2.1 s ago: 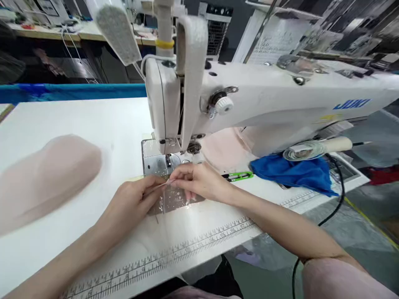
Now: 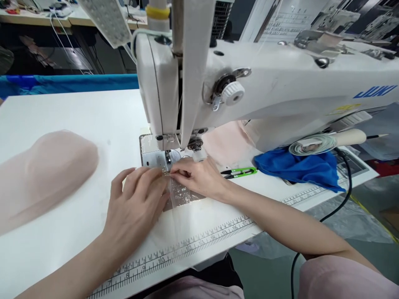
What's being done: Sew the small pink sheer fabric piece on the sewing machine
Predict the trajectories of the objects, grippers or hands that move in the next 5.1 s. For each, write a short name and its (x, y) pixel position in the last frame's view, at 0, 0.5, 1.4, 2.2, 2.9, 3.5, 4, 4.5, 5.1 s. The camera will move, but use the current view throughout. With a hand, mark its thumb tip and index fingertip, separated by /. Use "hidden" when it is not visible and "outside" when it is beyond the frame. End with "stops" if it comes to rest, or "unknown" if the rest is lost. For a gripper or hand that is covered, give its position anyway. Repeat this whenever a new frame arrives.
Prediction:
small pink sheer fabric piece: (176, 194) (180, 193) (181, 184) (180, 183) (176, 186) (176, 169) (178, 177) (179, 188) (174, 180)
left hand: (163, 188)/(167, 176) (168, 185)/(179, 173) (174, 184)/(175, 166) (174, 184)/(174, 165) (163, 202)/(164, 200) (165, 171)/(166, 175) (172, 177)/(158, 197) (167, 200)/(180, 188) (165, 190)/(179, 178)
right hand: (175, 172)/(171, 176) (180, 173)/(177, 169) (182, 165)/(176, 159) (183, 163)/(175, 157) (202, 179)/(202, 187) (190, 162)/(183, 167) (191, 171)/(186, 180) (189, 185)/(185, 191) (187, 176)/(182, 180)

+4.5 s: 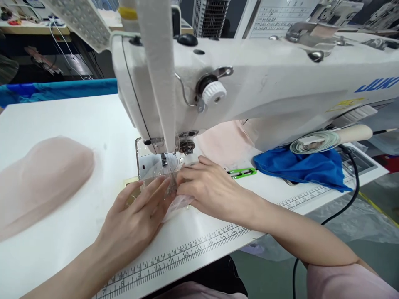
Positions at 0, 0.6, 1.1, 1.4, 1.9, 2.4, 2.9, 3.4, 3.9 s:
small pink sheer fabric piece: (175, 193) (169, 184) (167, 175) (165, 177) (168, 171) (169, 180) (169, 175) stops
left hand: (162, 205)/(175, 193) (159, 195)/(174, 182) (158, 182)/(168, 170) (156, 185)/(159, 183) (163, 173)/(161, 186) (163, 193)/(171, 184) (160, 186)/(168, 178) (157, 179)/(167, 172) (155, 181)/(165, 174)
right hand: (184, 189)/(181, 195) (182, 179)/(178, 184) (176, 171)/(176, 175) (177, 175)/(176, 181) (179, 167)/(176, 170) (180, 181)/(180, 186) (177, 176)/(177, 180) (177, 171)/(175, 174) (179, 171)/(176, 176)

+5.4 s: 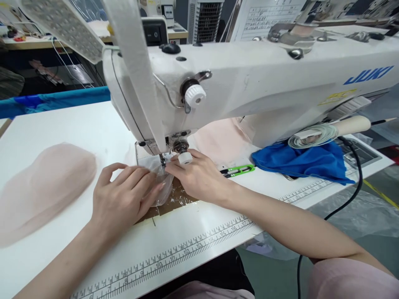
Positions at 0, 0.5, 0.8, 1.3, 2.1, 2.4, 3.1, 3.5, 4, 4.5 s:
small pink sheer fabric piece: (162, 179) (163, 188) (167, 188) (171, 186) (170, 185) (169, 185) (166, 183) (167, 183) (166, 182) (165, 180)
left hand: (158, 185)/(155, 183) (155, 184)/(163, 176) (158, 182)/(165, 173) (164, 186)/(168, 172) (165, 186)/(168, 172) (163, 187)/(167, 171) (160, 195)/(170, 176) (161, 201)/(167, 181) (158, 194)/(167, 179) (157, 190)/(166, 176)
right hand: (185, 168)/(171, 171) (164, 185)/(174, 182) (174, 175)/(175, 174) (173, 171)/(174, 168) (174, 171)/(173, 166) (173, 172)/(174, 169) (177, 182)/(179, 191) (178, 187)/(181, 196) (178, 184)/(181, 194) (176, 180)/(178, 188)

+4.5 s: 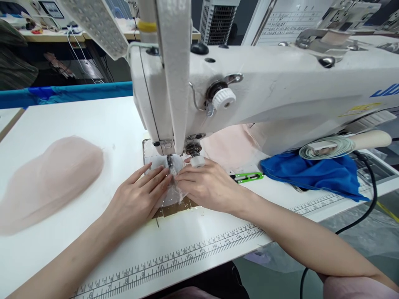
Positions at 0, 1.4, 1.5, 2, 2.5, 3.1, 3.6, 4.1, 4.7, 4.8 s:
small pink sheer fabric piece: (172, 180) (169, 170) (170, 169) (170, 167) (168, 166) (169, 166) (162, 189) (160, 196) (163, 199) (164, 199)
left hand: (164, 190)/(173, 177) (164, 186)/(170, 172) (166, 189)/(171, 174) (167, 192)/(169, 178) (166, 184)/(168, 169) (163, 178)/(161, 161) (154, 187)/(157, 179) (150, 177)/(142, 175) (146, 179)/(139, 186) (145, 179)/(139, 186)
right hand: (184, 182)/(184, 189) (183, 173)/(178, 176) (184, 174)/(176, 175) (188, 174)/(177, 177) (186, 170)/(175, 169) (185, 170)/(183, 171) (176, 182)/(178, 189) (169, 189)/(179, 190) (177, 191)/(197, 196) (179, 188)/(198, 196)

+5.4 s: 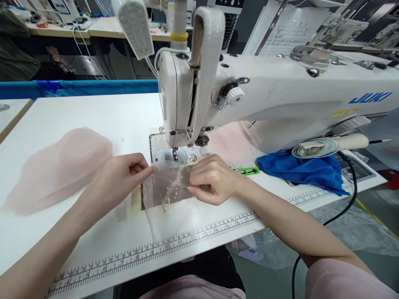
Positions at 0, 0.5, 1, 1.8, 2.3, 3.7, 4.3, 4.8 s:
small pink sheer fabric piece: (170, 193) (176, 205) (184, 201) (182, 201) (182, 203) (183, 207) (189, 186) (185, 181)
left hand: (157, 166)/(140, 177) (174, 182)/(168, 188) (177, 185)/(172, 184) (172, 178)/(175, 179) (174, 180)/(174, 178) (183, 190)/(181, 197) (182, 189)/(185, 181) (179, 181)/(182, 171)
right hand: (190, 186)/(208, 191) (171, 189)/(169, 182) (177, 183)/(178, 182) (178, 182)/(178, 178) (182, 183)/(180, 178) (187, 189)/(190, 193) (186, 164)/(184, 167) (184, 169)/(183, 164)

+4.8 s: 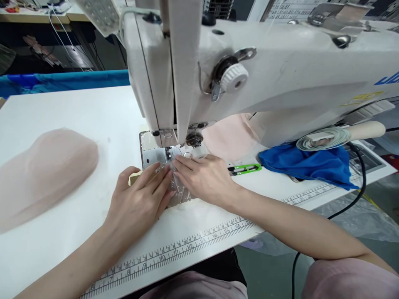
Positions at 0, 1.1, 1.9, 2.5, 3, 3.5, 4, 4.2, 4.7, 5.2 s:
small pink sheer fabric piece: (179, 184) (179, 180) (177, 182) (180, 170) (182, 171) (177, 180) (175, 177) (172, 171) (172, 168) (171, 166)
left hand: (171, 186)/(174, 174) (175, 185)/(174, 169) (165, 196)/(176, 177) (167, 166)/(169, 168) (174, 165)/(171, 176) (167, 188)/(176, 180) (163, 184)/(177, 176) (162, 179)/(175, 170) (166, 184)/(173, 171) (167, 184)/(174, 170)
right hand: (177, 171)/(177, 164) (181, 163)/(178, 158) (194, 187)/(194, 191) (189, 163)/(183, 166) (181, 162)/(185, 166) (186, 177)/(184, 183) (185, 174)/(184, 181) (185, 169)/(183, 176) (178, 174)/(178, 173) (181, 172)/(179, 171)

